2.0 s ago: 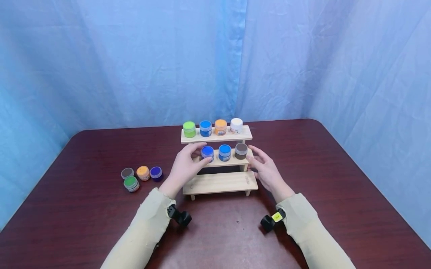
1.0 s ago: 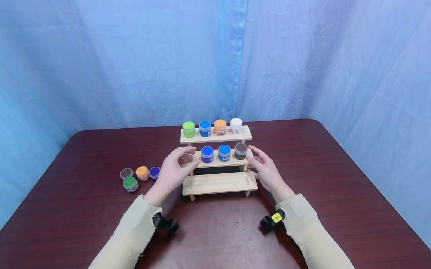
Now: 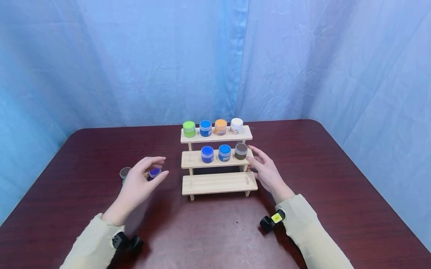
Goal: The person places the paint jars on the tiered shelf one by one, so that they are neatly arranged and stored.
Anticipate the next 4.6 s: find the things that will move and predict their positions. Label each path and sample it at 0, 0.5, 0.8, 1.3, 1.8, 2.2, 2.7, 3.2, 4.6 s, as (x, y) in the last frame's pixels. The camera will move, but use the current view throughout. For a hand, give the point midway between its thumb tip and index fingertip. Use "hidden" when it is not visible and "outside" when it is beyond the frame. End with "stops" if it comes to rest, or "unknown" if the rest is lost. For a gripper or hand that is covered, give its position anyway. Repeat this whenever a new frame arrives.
left hand: (170, 165) (146, 172) (140, 175) (138, 179) (136, 183) (137, 183) (137, 180) (137, 183) (138, 185)

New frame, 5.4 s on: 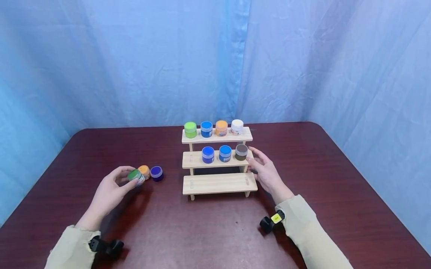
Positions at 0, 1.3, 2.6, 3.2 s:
dark green paint jar: (136, 178) (157, 155) (184, 154) (188, 155)
left hand: (142, 173) (162, 151) (190, 151) (195, 153)

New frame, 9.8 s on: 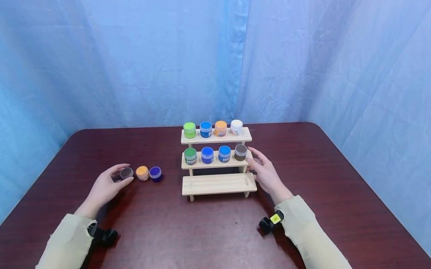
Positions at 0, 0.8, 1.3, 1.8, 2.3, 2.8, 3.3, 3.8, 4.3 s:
dark brown paint jar: (127, 174) (127, 174) (126, 174) (126, 173) (125, 172) (121, 167) (119, 164) (130, 160) (156, 157)
left hand: (136, 171) (135, 172) (134, 172) (134, 170) (133, 168) (128, 163) (126, 161) (138, 158) (163, 154)

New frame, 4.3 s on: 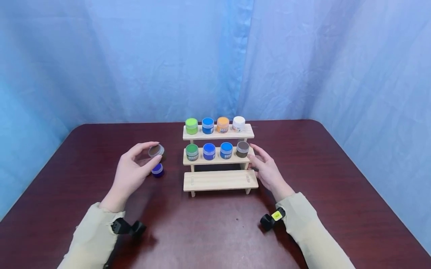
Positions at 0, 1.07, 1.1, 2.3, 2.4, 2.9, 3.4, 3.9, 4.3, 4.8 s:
dark brown paint jar: (157, 152) (230, 161) (232, 162) (247, 176) stops
left hand: (164, 150) (237, 160) (239, 161) (255, 175) (254, 175) (254, 174) (252, 174) (243, 173) (229, 170) (199, 161)

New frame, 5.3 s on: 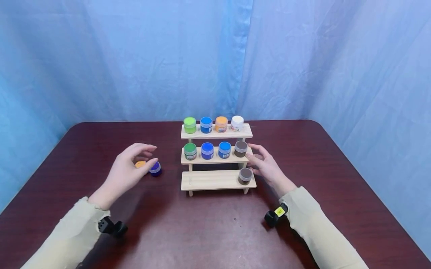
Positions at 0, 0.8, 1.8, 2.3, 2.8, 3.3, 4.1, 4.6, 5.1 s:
left hand: (161, 154) (145, 157) (148, 162) (149, 165) (148, 165) (146, 163) (142, 156) (146, 158) (154, 158)

